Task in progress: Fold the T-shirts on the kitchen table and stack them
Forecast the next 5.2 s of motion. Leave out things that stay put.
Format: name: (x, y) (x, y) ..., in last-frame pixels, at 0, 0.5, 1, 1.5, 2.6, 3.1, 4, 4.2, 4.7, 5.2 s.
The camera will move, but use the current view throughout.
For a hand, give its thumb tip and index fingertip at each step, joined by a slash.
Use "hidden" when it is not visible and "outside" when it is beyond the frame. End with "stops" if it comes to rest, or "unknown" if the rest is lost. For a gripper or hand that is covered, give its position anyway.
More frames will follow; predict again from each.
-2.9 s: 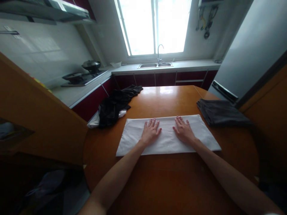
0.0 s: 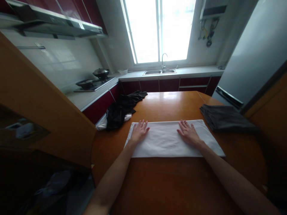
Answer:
white T-shirt: (170, 139) (170, 139) (170, 139) (170, 139) (170, 139) (172, 138) (172, 138) (174, 138) (191, 134) (188, 138)
left hand: (148, 128)/(147, 122) (152, 127)/(150, 120) (163, 136)/(163, 127) (164, 137)/(164, 128) (129, 137)/(126, 134) (130, 138)/(128, 140) (132, 137)/(131, 131) (136, 134)/(135, 126) (180, 145)/(181, 131) (168, 133)/(169, 126)
right hand: (179, 130)/(179, 123) (184, 124)/(186, 117) (171, 136)/(172, 127) (200, 140)/(202, 131) (177, 144)/(176, 136) (176, 144)/(176, 136) (176, 144)/(175, 136) (176, 142)/(175, 136) (178, 136)/(174, 137) (181, 134)/(179, 128)

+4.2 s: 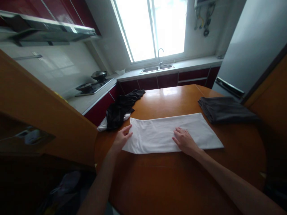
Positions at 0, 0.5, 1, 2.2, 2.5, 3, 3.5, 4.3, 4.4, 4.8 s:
white T-shirt: (169, 133) (186, 128) (184, 132) (193, 130) (190, 130) stops
left hand: (134, 132)/(133, 125) (177, 140)/(178, 125) (165, 129)/(165, 121) (176, 142)/(179, 136) (175, 130)/(178, 125) (179, 125)/(177, 118) (190, 135)/(190, 126) (183, 123)/(183, 115) (184, 125)/(185, 117) (186, 127)/(185, 119)
right hand: (174, 137)/(173, 132) (175, 131)/(171, 133) (178, 128)/(176, 123) (208, 125)/(205, 121) (203, 119)/(201, 115) (191, 120)/(195, 113) (204, 116)/(200, 110) (199, 125)/(199, 117) (194, 121)/(195, 114) (193, 116)/(195, 110)

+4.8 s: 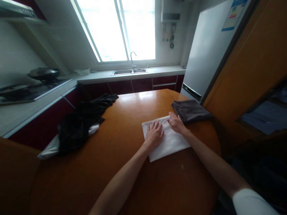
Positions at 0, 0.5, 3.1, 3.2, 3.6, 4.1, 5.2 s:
white T-shirt: (167, 136) (167, 136) (194, 107) (193, 107) (191, 108) (188, 110) (192, 110)
left hand: (164, 132)/(163, 124) (177, 145)/(175, 135) (181, 110)/(177, 103) (181, 110)/(177, 103) (181, 110)/(177, 103) (180, 110)/(179, 103) (176, 110)/(176, 103)
right hand: (170, 120)/(170, 114) (181, 131)/(183, 132) (202, 98)/(199, 98) unknown

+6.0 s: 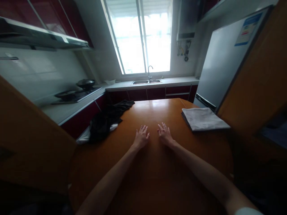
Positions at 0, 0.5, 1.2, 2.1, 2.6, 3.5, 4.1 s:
black Nike T-shirt: (105, 120) (105, 120) (105, 120) (105, 120) (106, 121) (133, 118) (137, 118)

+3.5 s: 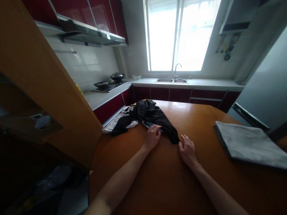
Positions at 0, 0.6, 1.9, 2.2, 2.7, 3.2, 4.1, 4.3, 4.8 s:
black Nike T-shirt: (155, 118) (159, 119) (175, 150) (170, 167) (169, 162) (180, 179) (175, 182) (174, 176) (175, 166)
left hand: (159, 131)/(162, 127) (159, 135)/(159, 134) (150, 186)/(154, 185) outside/(161, 214) (141, 139)/(144, 137) (139, 186)/(132, 188) (157, 129)/(161, 129) (156, 118)/(155, 117) (160, 108)/(158, 106)
right hand: (180, 142)/(181, 136) (177, 144)/(177, 144) (192, 177)/(191, 164) (196, 170)/(194, 162) outside outside (211, 143)/(211, 139) (209, 133)/(208, 131) (207, 113)/(206, 111)

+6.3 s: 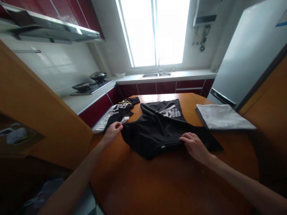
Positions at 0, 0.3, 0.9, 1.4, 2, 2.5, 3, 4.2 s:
black Nike T-shirt: (161, 130) (158, 140) (160, 140) (163, 163) (161, 157) (163, 149) (168, 151) (167, 146)
left hand: (124, 127)/(123, 128) (114, 144)/(112, 144) (142, 164)/(146, 164) (131, 142)/(133, 141) (132, 118)/(132, 116) (137, 106)/(135, 107) unknown
right hand: (185, 142)/(178, 142) (194, 160)/(184, 154) (193, 164)/(193, 167) (190, 149)/(189, 151) (166, 110)/(165, 107) (176, 102)/(176, 102) (183, 99)/(183, 101) (179, 101)/(179, 100)

